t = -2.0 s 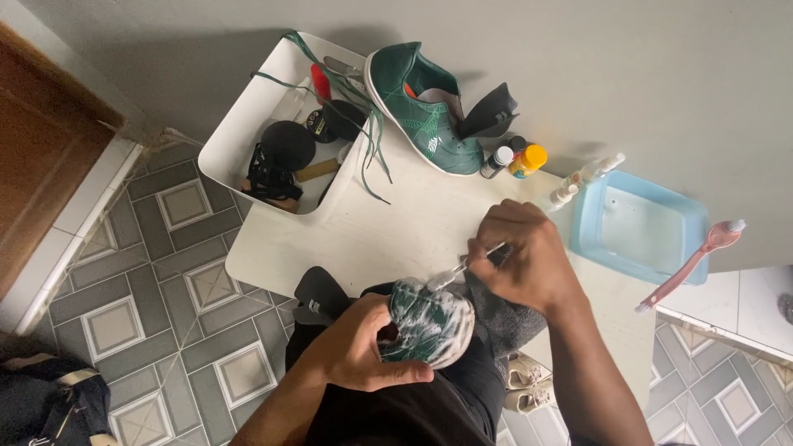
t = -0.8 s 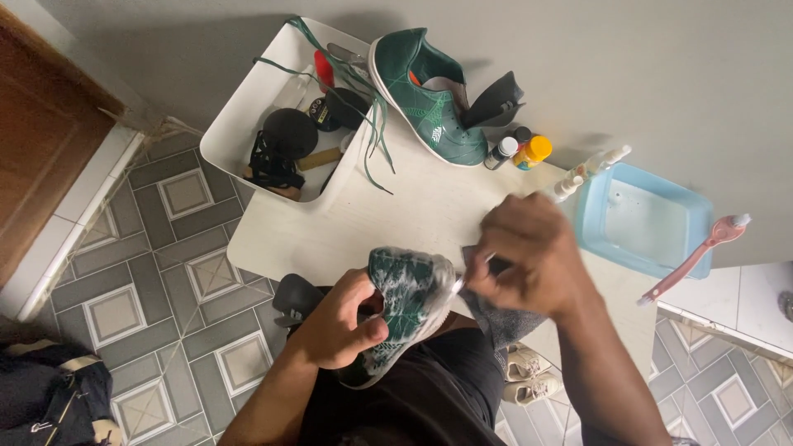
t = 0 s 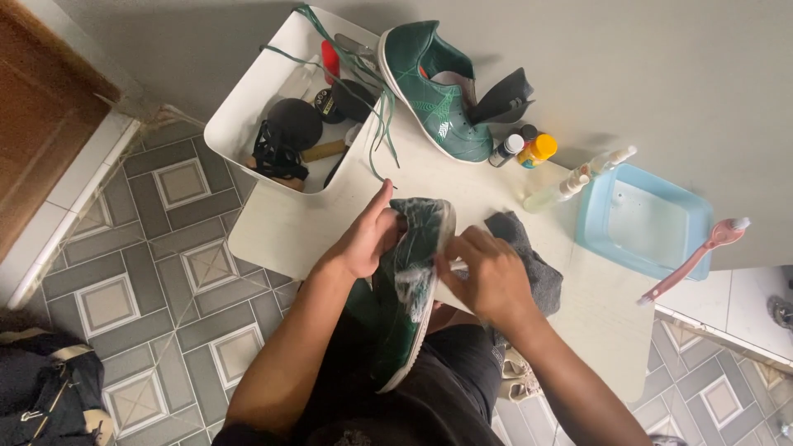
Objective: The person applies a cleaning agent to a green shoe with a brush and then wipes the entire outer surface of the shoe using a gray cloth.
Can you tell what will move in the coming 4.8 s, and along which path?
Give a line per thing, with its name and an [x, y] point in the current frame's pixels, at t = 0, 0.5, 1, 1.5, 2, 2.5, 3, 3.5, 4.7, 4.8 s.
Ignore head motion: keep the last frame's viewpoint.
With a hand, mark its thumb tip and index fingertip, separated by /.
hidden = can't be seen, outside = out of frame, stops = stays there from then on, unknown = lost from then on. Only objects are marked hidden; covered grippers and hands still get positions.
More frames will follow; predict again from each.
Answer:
white toothbrush: [444, 269] [441, 306] [428, 311] [438, 279] [427, 266] [458, 249] [427, 307] [425, 311] [428, 298] [439, 266]
left hand: [390, 174]/[429, 236] [428, 209]/[443, 222] [425, 229]/[439, 225] [407, 239]/[431, 250] [409, 230]/[435, 247] [394, 218]/[423, 246] [395, 228]/[422, 236] [402, 226]/[428, 231] [425, 213]/[448, 228] [422, 211]/[447, 227]
right hand: [439, 262]/[450, 262] [452, 309]/[443, 304] [443, 316]/[435, 319] [445, 288]/[438, 290] [439, 273]/[437, 279] [475, 264]/[465, 271] [440, 309]/[432, 312] [440, 313]/[430, 316] [443, 308]/[435, 309] [454, 279]/[446, 283]

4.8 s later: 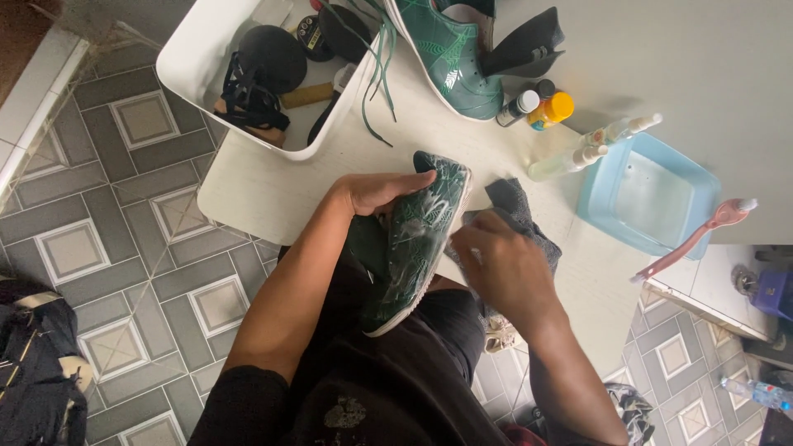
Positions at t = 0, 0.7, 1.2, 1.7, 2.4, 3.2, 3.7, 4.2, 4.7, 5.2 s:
white toothbrush: [449, 235] [431, 232] [445, 281] [491, 217] [527, 191] [496, 200] [479, 219] [462, 258] [430, 302] [452, 249]
left hand: [432, 171]/[455, 189] [439, 181]/[455, 178] [418, 164]/[448, 197] [404, 161]/[427, 179] [411, 150]/[413, 159] [412, 148]/[416, 159] [417, 153]/[413, 148] [420, 157]/[416, 154] stops
right hand: [464, 250]/[455, 253] [447, 242]/[438, 239] [456, 278]/[444, 281] [500, 226]/[495, 226] [517, 212]/[528, 195] [502, 206]/[494, 203] [493, 229]/[486, 226] [474, 259]/[461, 263] [445, 300]/[433, 303] [466, 251]/[457, 249]

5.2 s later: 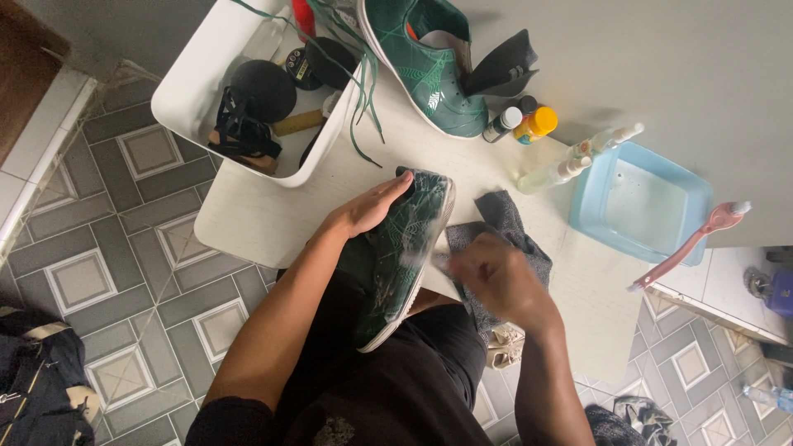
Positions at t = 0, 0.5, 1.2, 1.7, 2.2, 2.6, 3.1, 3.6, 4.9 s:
green sneaker with white sole: [399, 260] [400, 258] [410, 266] [455, 282] [469, 307] [476, 323] [478, 337] [485, 343] [475, 352]
white toothbrush: [444, 264] [478, 200] [455, 238] [523, 248] [507, 256] [486, 265] [467, 296] [468, 298] [518, 294]
left hand: [413, 174]/[412, 173] [414, 172]/[409, 171] [429, 167]/[424, 173] [432, 306]/[469, 239] [441, 362]/[489, 276] [444, 381]/[483, 317] [430, 387]/[435, 343] [427, 400]/[432, 348] [427, 424]/[482, 340]
right hand: [457, 265]/[448, 263] [492, 209]/[484, 206] [474, 236]/[464, 230] [530, 235]/[536, 246] [517, 226]/[528, 239] [498, 232]/[512, 249] [470, 267]/[497, 272] [470, 269]/[499, 270] [529, 268]/[538, 278]

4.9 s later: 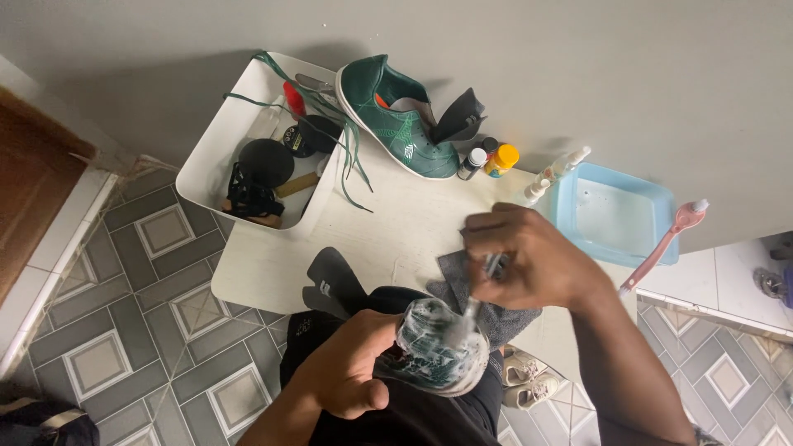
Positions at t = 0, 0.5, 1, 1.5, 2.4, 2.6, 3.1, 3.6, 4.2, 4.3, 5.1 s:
green sneaker with white sole: [430, 346] [423, 346] [420, 335] [414, 324] [397, 328] [393, 322] [407, 325] [422, 325] [437, 349] [434, 351] [441, 350]
white toothbrush: [476, 301] [490, 316] [486, 299] [486, 294] [441, 309] [462, 283] [474, 261] [481, 266] [455, 285] [472, 305] [465, 295]
left hand: [380, 394]/[447, 343] [379, 392]/[418, 351] [374, 370]/[428, 331] [376, 348]/[433, 305] [388, 271]/[383, 301] [376, 268]/[406, 238] [391, 294]/[399, 255] [396, 387]/[441, 306] [407, 410]/[442, 347] [403, 415]/[441, 347] [411, 407]/[413, 351]
right hand: [481, 277]/[489, 284] [478, 282]/[507, 292] [492, 244]/[519, 272] [501, 243]/[516, 275] [455, 264]/[484, 293] [471, 238]/[509, 261] [496, 204]/[525, 236] [490, 221]/[508, 247] [459, 242]/[479, 268] [473, 258]/[498, 281] [479, 245]/[500, 275]

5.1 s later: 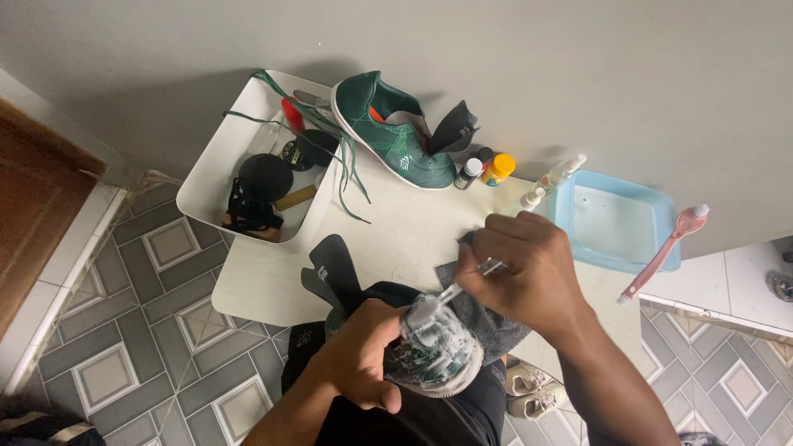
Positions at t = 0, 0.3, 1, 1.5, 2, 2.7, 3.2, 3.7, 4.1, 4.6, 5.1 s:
green sneaker with white sole: [429, 344] [425, 346] [406, 341] [419, 355] [415, 358] [413, 357] [390, 309] [384, 301] [387, 299] [385, 303] [366, 340]
white toothbrush: [452, 291] [443, 299] [450, 323] [437, 295] [448, 336] [438, 301] [514, 242] [586, 251] [567, 260] stops
gray cloth: [491, 325] [491, 325] [491, 325] [491, 325] [491, 325] [491, 325] [491, 325] [491, 325] [491, 325] [471, 286] [350, 274]
left hand: [396, 398]/[404, 348] [381, 396]/[398, 348] [345, 395]/[405, 340] [352, 414]/[387, 355] [346, 418]/[419, 360] [344, 413]/[415, 356] [334, 372]/[387, 283] [336, 351]/[376, 265] [346, 321]/[387, 256] [344, 312]/[395, 251] [315, 297]/[379, 291]
right hand: [466, 242]/[487, 271] [450, 251]/[479, 283] [468, 276]/[496, 307] [444, 246]/[460, 281] [459, 293]/[488, 312] [449, 264]/[473, 293] [544, 256]/[531, 259] [578, 284]/[587, 268] [571, 283]/[594, 270] [503, 277]/[495, 262] [362, 280]/[364, 250]

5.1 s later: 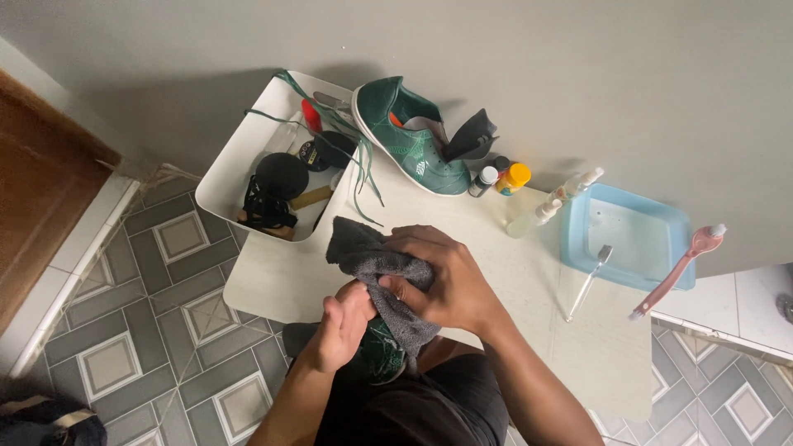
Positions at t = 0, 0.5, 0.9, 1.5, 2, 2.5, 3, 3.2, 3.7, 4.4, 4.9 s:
green sneaker with white sole: [378, 341] [380, 349] [392, 269] [395, 282] [388, 242] [398, 262] [379, 260] [388, 261] [418, 293] [413, 307] [388, 247]
gray cloth: [384, 275] [378, 270] [380, 313] [464, 284] [400, 276] [411, 344] [419, 259] [404, 302] [516, 255] [457, 263] [401, 309]
left hand: [329, 295]/[393, 292] [322, 298]/[372, 335] [294, 270]/[409, 248] [296, 256]/[396, 222] [309, 249]/[381, 228] [336, 215]/[401, 204] [323, 214]/[389, 201] [319, 217]/[362, 235] [374, 273]/[445, 252] [389, 331]/[459, 294] [274, 290]/[372, 238]
right hand: [380, 281]/[382, 251] [401, 325]/[396, 289] [395, 360]/[379, 333] [486, 303]/[468, 278] [377, 320]/[380, 299] [420, 384]/[415, 374] [402, 276]/[408, 257] [404, 349]/[401, 330] [501, 283]/[504, 260] [451, 230]/[444, 226] [409, 363]/[392, 332]

